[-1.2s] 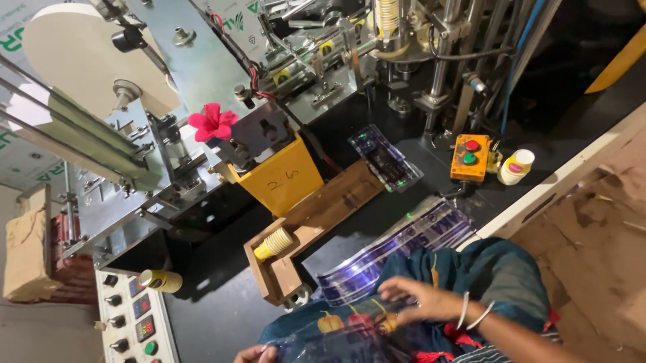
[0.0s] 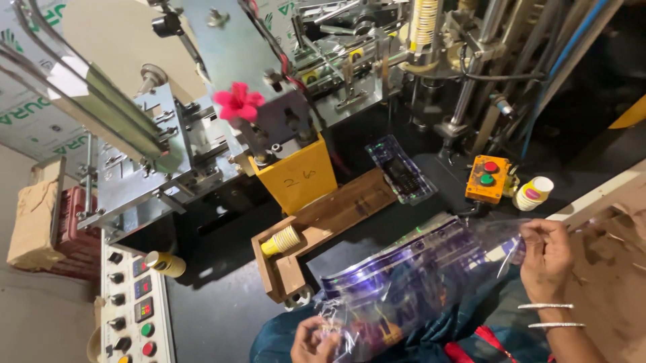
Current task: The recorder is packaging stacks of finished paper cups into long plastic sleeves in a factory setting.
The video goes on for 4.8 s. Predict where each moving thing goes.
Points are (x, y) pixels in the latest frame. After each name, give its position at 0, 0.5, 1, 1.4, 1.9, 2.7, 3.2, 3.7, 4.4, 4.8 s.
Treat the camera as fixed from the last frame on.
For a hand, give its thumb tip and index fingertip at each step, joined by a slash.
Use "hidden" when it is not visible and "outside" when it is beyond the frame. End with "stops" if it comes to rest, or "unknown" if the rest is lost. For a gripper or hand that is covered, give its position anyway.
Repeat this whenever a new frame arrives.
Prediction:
long clear plastic sleeve: (424, 287) (415, 271) (384, 268) (383, 274) (380, 278) (382, 282) (389, 284) (397, 290) (434, 288) (437, 293)
left hand: (325, 330)/(315, 325) (326, 323)/(328, 319) (288, 326)/(291, 330) (283, 329)/(288, 329) (293, 332)/(294, 337) (301, 331)/(302, 335) (303, 319)/(303, 320) (318, 311)/(316, 315) (363, 291)/(358, 296) (371, 290)/(365, 290)
right hand: (525, 228)/(529, 230) (522, 216)/(522, 217) (481, 234)/(477, 214) (480, 234)/(476, 208) (473, 229)/(475, 225) (463, 231)/(469, 229) (476, 228)/(477, 231) (474, 254)/(478, 254) (385, 320)/(388, 312) (403, 213)/(403, 212)

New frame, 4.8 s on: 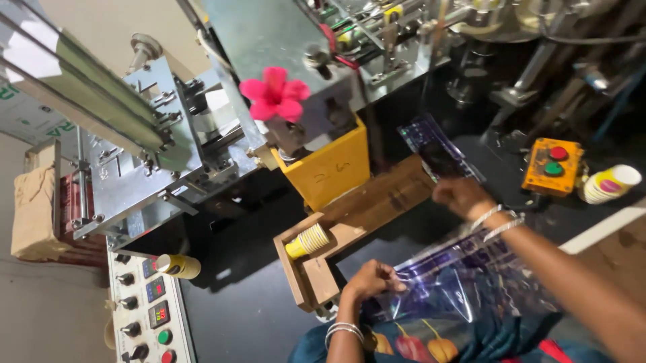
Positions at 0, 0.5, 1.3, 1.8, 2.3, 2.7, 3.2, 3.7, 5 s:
long clear plastic sleeve: (474, 287) (468, 286) (468, 279) (469, 283) (467, 281) (469, 279) (463, 280) (470, 281) (470, 278)
black phone: (440, 159) (440, 159) (440, 159) (440, 159) (440, 159) (440, 159) (440, 159) (440, 159) (458, 139)
left hand: (401, 282)/(394, 282) (400, 281)/(393, 281) (399, 277)/(393, 276) (402, 276)/(395, 275) (400, 272)/(394, 270) (400, 273)/(394, 272) (401, 274)/(397, 267) (407, 272)/(400, 264) (401, 268)/(395, 262)
right hand: (435, 201)/(434, 199) (403, 153)/(405, 149) (401, 168)/(402, 166) (383, 175)/(384, 173) (406, 139)/(410, 138) (426, 127)/(431, 125) (445, 219)/(454, 206) (436, 209)/(443, 192) (450, 147)/(463, 130)

